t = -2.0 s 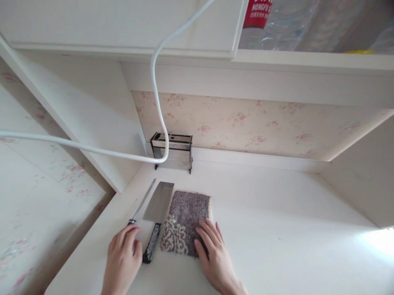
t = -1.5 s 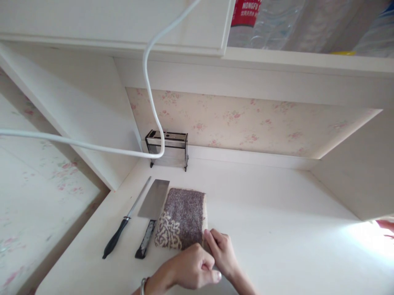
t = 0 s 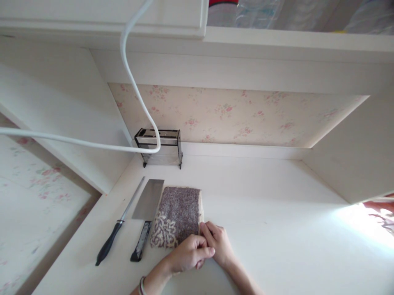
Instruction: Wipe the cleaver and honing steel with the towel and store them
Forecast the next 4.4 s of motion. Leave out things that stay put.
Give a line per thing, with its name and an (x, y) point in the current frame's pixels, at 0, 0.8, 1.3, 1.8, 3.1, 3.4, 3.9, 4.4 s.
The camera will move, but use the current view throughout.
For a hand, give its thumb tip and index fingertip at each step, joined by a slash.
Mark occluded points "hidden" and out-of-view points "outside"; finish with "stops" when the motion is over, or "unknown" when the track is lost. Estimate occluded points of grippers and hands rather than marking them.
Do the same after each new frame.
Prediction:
left hand: (216, 250)/(204, 258) (216, 250)/(204, 258) (216, 251)/(204, 258) (215, 251)/(204, 258) (214, 248)/(204, 256) (176, 204)/(180, 209) (132, 141)/(132, 138) (136, 139)/(139, 138)
right hand: (202, 224)/(204, 240) (201, 223)/(203, 239) (201, 224)/(204, 240) (201, 224)/(205, 239) (202, 223)/(205, 239) (216, 196)/(212, 194) (177, 158)/(182, 147) (166, 148)/(172, 138)

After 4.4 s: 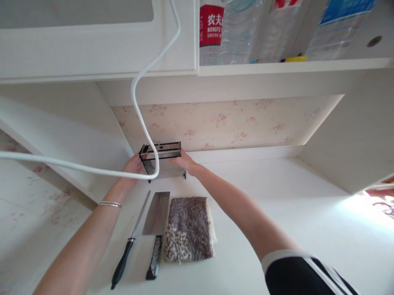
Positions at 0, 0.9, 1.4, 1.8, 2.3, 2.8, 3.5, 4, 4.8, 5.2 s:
metal knife holder with black frame: (163, 161) (215, 163) (215, 158) stops
cleaver with black handle: (156, 225) (156, 225) (156, 225) (156, 225) (156, 225) (156, 225) (160, 224) (214, 219) (224, 202) (221, 229)
brown patterned towel: (189, 229) (189, 229) (189, 229) (189, 229) (189, 229) (186, 235) (242, 231) (242, 215) (224, 226) (240, 207)
left hand: (142, 155)/(144, 154) (196, 160)/(196, 154) (197, 154)/(198, 150) (196, 154)/(195, 149) (183, 202)/(184, 200) (157, 251)/(154, 246) (169, 241)/(166, 248) (220, 264)/(216, 258) (225, 269)/(233, 267) (213, 273)/(216, 252)
right hand: (171, 161)/(174, 150) (230, 160)/(228, 152) (230, 157)/(227, 148) (228, 156)/(227, 146) (216, 200)/(215, 197) (194, 225)/(192, 219) (252, 222)/(244, 218) (253, 231)/(240, 218) (220, 233)/(219, 220) (235, 207)/(233, 204)

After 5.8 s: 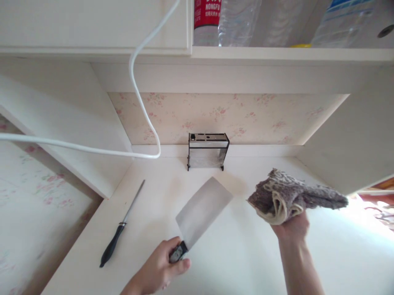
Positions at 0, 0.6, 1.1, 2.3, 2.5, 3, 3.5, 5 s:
cleaver with black handle: (198, 220) (204, 192) (206, 201) (206, 197) (209, 195) (197, 214) (186, 213) (203, 230)
brown patterned towel: (291, 197) (208, 216) (220, 210) (206, 212) (208, 210) (225, 192) (256, 187) (240, 176)
left hand: (189, 261)/(182, 261) (194, 236)/(194, 257) (193, 229)/(196, 247) (192, 242)/(201, 237) (191, 242)/(201, 234) (179, 244)/(192, 233) (175, 243)/(179, 240) (191, 258)/(188, 259)
right hand: (293, 196)/(283, 188) (201, 224)/(203, 209) (215, 208)/(217, 199) (201, 211)/(201, 205) (203, 206)/(200, 205) (220, 187)/(217, 187) (252, 183)/(249, 180) (236, 173)/(237, 171)

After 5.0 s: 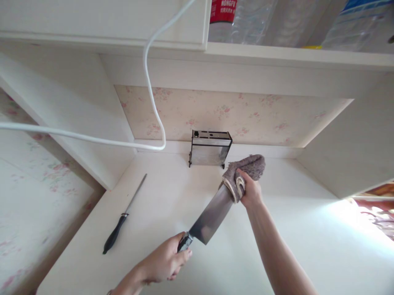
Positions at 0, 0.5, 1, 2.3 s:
cleaver with black handle: (208, 221) (200, 194) (208, 215) (215, 210)
brown patterned towel: (242, 174) (228, 199) (227, 186) (250, 183)
left hand: (193, 249)/(189, 250) (196, 224)/(192, 229) (197, 240)/(192, 243) (196, 245)/(204, 233)
right hand: (239, 171)/(240, 169) (232, 197)/(225, 194) (224, 182)/(222, 179) (255, 176)/(255, 175)

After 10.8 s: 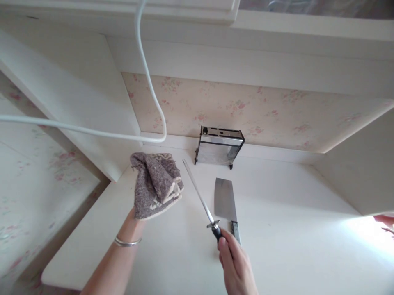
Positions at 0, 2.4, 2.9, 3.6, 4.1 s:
honing steel with black handle: (213, 224) (201, 222) stops
brown patterned towel: (156, 184) (200, 240) (272, 209) (275, 221) (276, 219)
left hand: (151, 169)/(170, 166) (185, 255)/(189, 237) (194, 204)/(200, 203) (181, 203)/(178, 213) (183, 203)/(177, 213)
right hand: (220, 241)/(215, 231) (222, 228)/(215, 220) (293, 217)/(288, 210) (272, 236)/(275, 248) (246, 220)/(247, 230)

